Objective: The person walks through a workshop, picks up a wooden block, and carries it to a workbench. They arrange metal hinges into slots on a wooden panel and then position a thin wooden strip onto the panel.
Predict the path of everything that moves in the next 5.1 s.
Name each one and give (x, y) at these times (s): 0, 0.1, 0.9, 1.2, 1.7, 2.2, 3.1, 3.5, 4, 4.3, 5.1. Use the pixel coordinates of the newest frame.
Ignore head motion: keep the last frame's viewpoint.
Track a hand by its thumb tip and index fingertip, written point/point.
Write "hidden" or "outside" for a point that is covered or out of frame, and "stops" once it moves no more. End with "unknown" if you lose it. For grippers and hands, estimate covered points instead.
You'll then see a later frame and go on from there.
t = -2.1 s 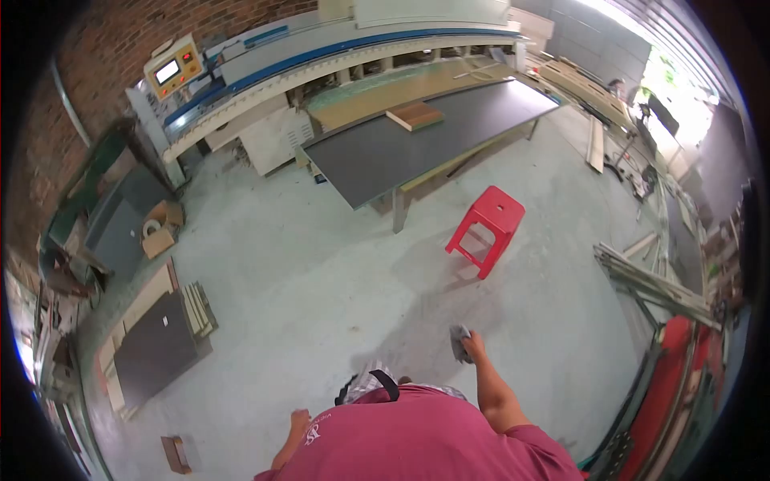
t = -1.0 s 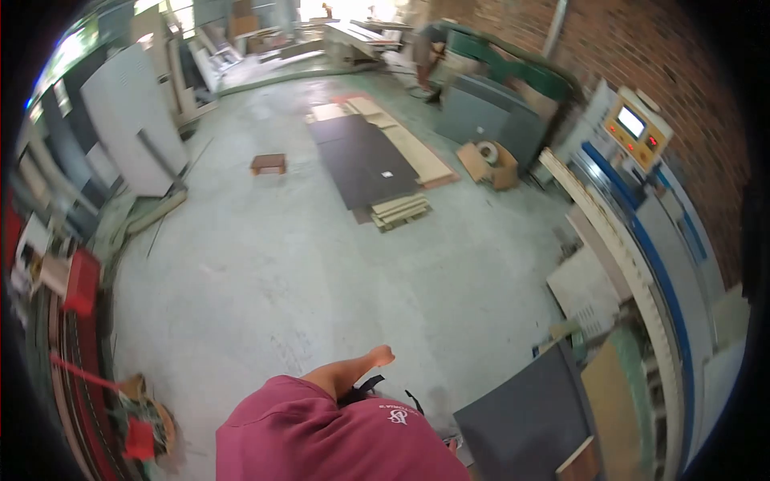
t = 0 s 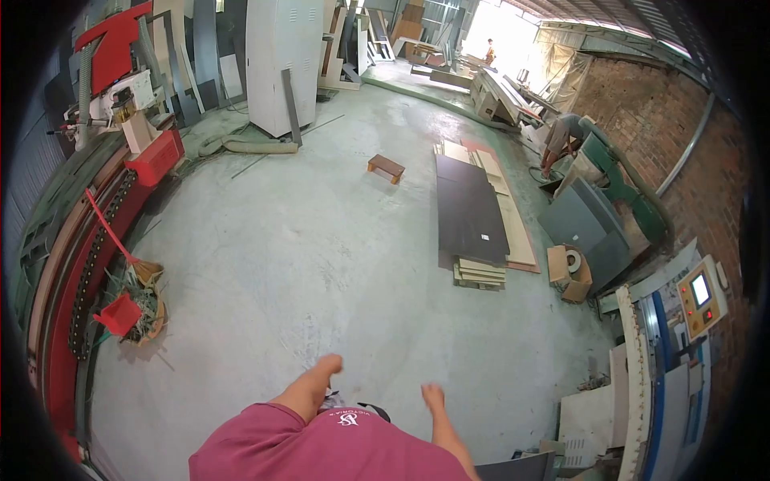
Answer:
left hand: (338, 369)/(336, 368) (306, 341)/(306, 338) (245, 114)/(233, 124) (250, 100)/(240, 109) (270, 84)/(263, 88) (311, 69)/(304, 72) (342, 53)/(338, 54) (362, 50)/(359, 51) (375, 51)/(373, 51) (387, 51)/(384, 51) (394, 51)/(391, 52)
right hand: (422, 385)/(426, 390) (406, 330)/(411, 331) (291, 104)/(294, 106) (285, 98)/(288, 101) (308, 73)/(310, 75) (348, 73)/(350, 75) (359, 48)/(359, 50) (373, 49)/(374, 51) (387, 46)/(387, 48) (400, 50)/(400, 52) (407, 53)/(407, 54)

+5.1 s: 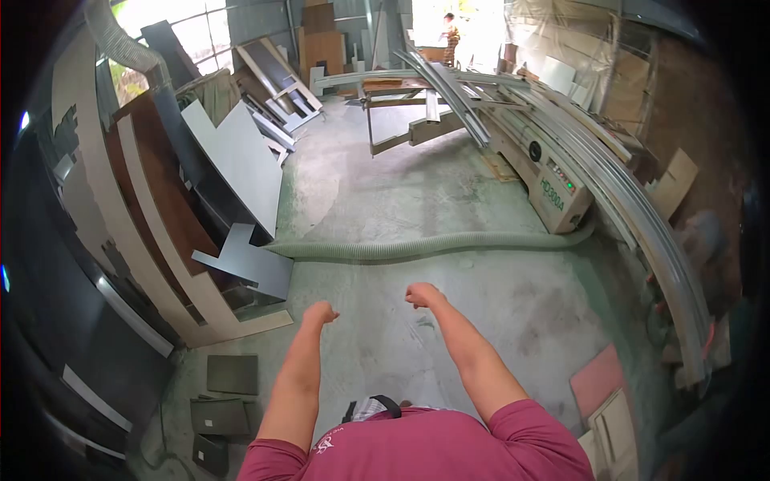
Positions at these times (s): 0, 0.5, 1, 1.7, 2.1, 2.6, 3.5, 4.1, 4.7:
left hand: (339, 316)/(327, 315) (358, 233)/(351, 235) (384, 192)/(378, 193) (421, 148)/(415, 153) (366, 187)/(357, 192) (418, 138)/(413, 143) (399, 243)/(404, 248) (374, 184)/(375, 189) (351, 133)/(353, 137)
right hand: (410, 301)/(410, 303) (423, 232)/(425, 237) (475, 289)/(472, 291) (486, 154)/(492, 152) (486, 137)/(489, 140) (421, 124)/(422, 124) (483, 188)/(484, 191) (406, 131)/(407, 134) (388, 103)/(388, 105)

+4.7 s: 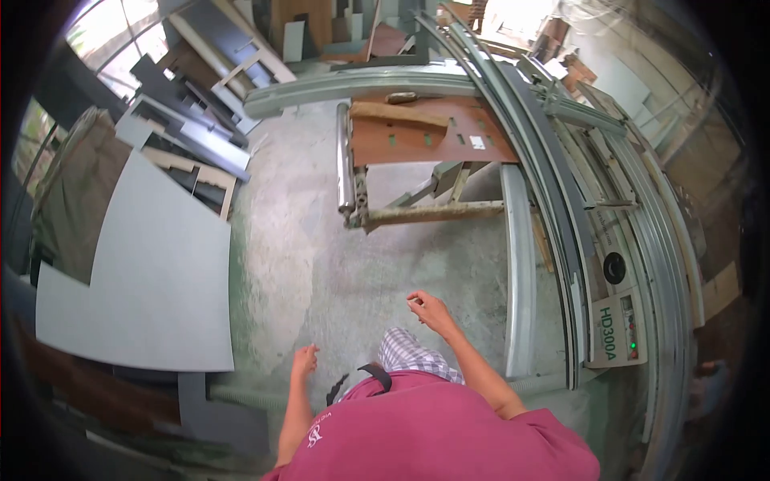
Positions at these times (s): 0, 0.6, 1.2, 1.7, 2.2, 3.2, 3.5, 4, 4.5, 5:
left hand: (313, 344)/(319, 350) (345, 179)/(345, 185) (373, 139)/(372, 144) (369, 148)/(369, 148) (367, 150)/(367, 150) (368, 148)/(367, 146) (360, 144)/(358, 142) (250, 73)/(256, 70) (247, 89)/(244, 94) (369, 113)/(370, 91)
right hand: (410, 303)/(409, 298) (427, 154)/(428, 150) (406, 131)/(407, 132) (405, 132)/(407, 131) (412, 48)/(413, 48) outside/(363, 5) (365, 9)/(370, 20) (309, 38)/(315, 47) (308, 113)/(313, 101) (369, 197)/(380, 193)

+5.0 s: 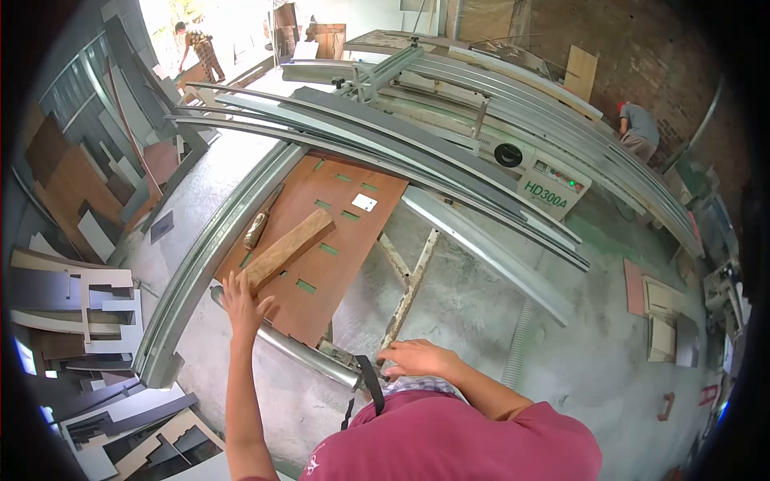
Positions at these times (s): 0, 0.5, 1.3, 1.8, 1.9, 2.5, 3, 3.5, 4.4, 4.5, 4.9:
long wooden block: (288, 250) (291, 256) (177, 429) (113, 412) (97, 392) (108, 302) (106, 238) (123, 176) (186, 103) (195, 96) (226, 69)
left hand: (267, 295)/(243, 272) (277, 300)/(251, 287) outside/(196, 476) (120, 447)/(116, 434) (105, 427)/(99, 413) (86, 319)/(102, 318) (85, 247)/(97, 249) (108, 182)/(114, 187) (175, 101)/(178, 108) (186, 93)/(187, 100) (218, 66)/(219, 71)
right hand: (389, 374)/(382, 357) (391, 362)/(382, 346) (178, 472)/(179, 460) (121, 445)/(117, 429) (99, 419)/(98, 405) (91, 308)/(98, 307) (90, 238)/(97, 239) (114, 173)/(117, 180) (194, 192)/(197, 192) (205, 177)/(207, 176) (230, 66)/(231, 70)

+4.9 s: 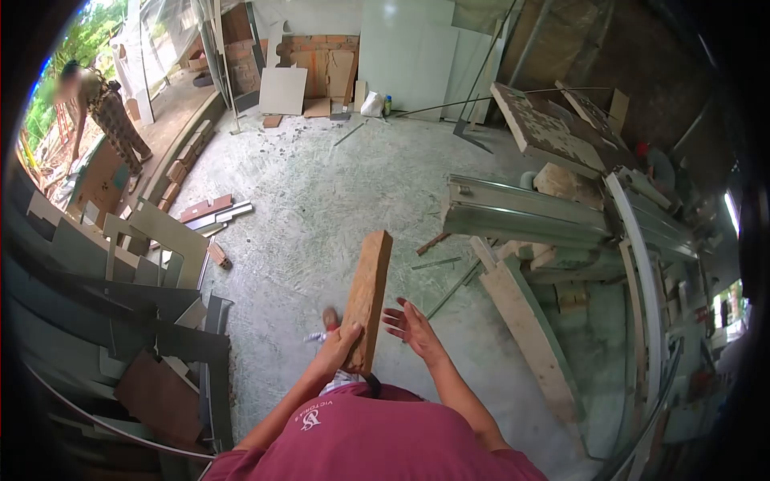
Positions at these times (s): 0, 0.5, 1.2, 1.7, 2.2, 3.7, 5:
long wooden block: (366, 301) (379, 154) (439, 93) (456, 81) (452, 78) (472, 86) (471, 88)
left hand: (357, 324)/(366, 333) (371, 158)/(371, 175) (430, 93)/(425, 107) (447, 75)/(443, 87) (442, 72)/(440, 83) (465, 79)/(460, 90) (470, 83)/(461, 95)
right hand: (409, 303)/(395, 301) (384, 149)/(374, 161) (444, 85)/(436, 95) (460, 79)/(453, 85) (455, 76)/(448, 81) (476, 85)/(469, 91) (475, 85)/(466, 93)

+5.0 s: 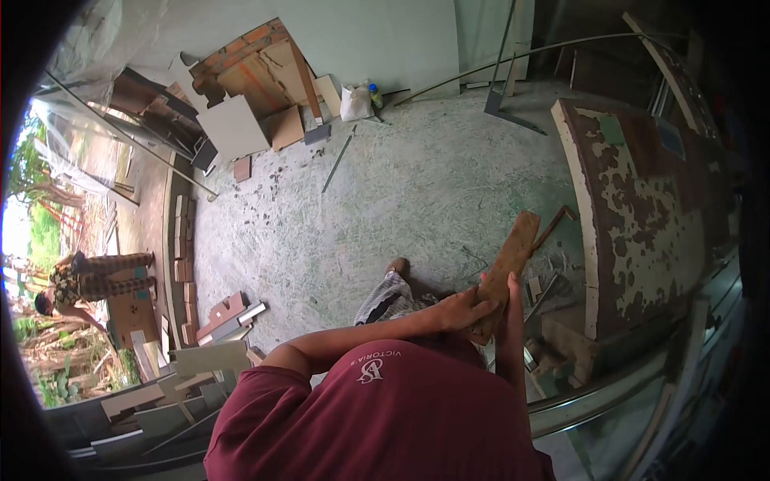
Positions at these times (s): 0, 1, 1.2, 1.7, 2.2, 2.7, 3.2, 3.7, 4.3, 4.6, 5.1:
long wooden block: (504, 275) (498, 256) (488, 225) (453, 180) (430, 159) (428, 155) (428, 158) (428, 160) (443, 167) (446, 175) (454, 187)
left hand: (497, 303)/(477, 295) (490, 277)/(478, 273) (475, 242)/(467, 244) (443, 191)/(436, 204) (419, 165)/(416, 184) (418, 162)/(414, 180) (417, 164)/(414, 183) (417, 165)/(415, 184) (430, 176)/(426, 191) (434, 184)/(431, 193) (443, 199)/(438, 210)
right hand: (517, 274)/(494, 271) (513, 253)/(490, 253) (501, 220)/(481, 226) (465, 172)/(452, 184) (441, 150)/(428, 167) (437, 143)/(428, 162) (437, 145)/(426, 165) (441, 150)/(428, 168) (454, 158)/(440, 171) (461, 171)/(445, 181) (467, 178)/(448, 186)

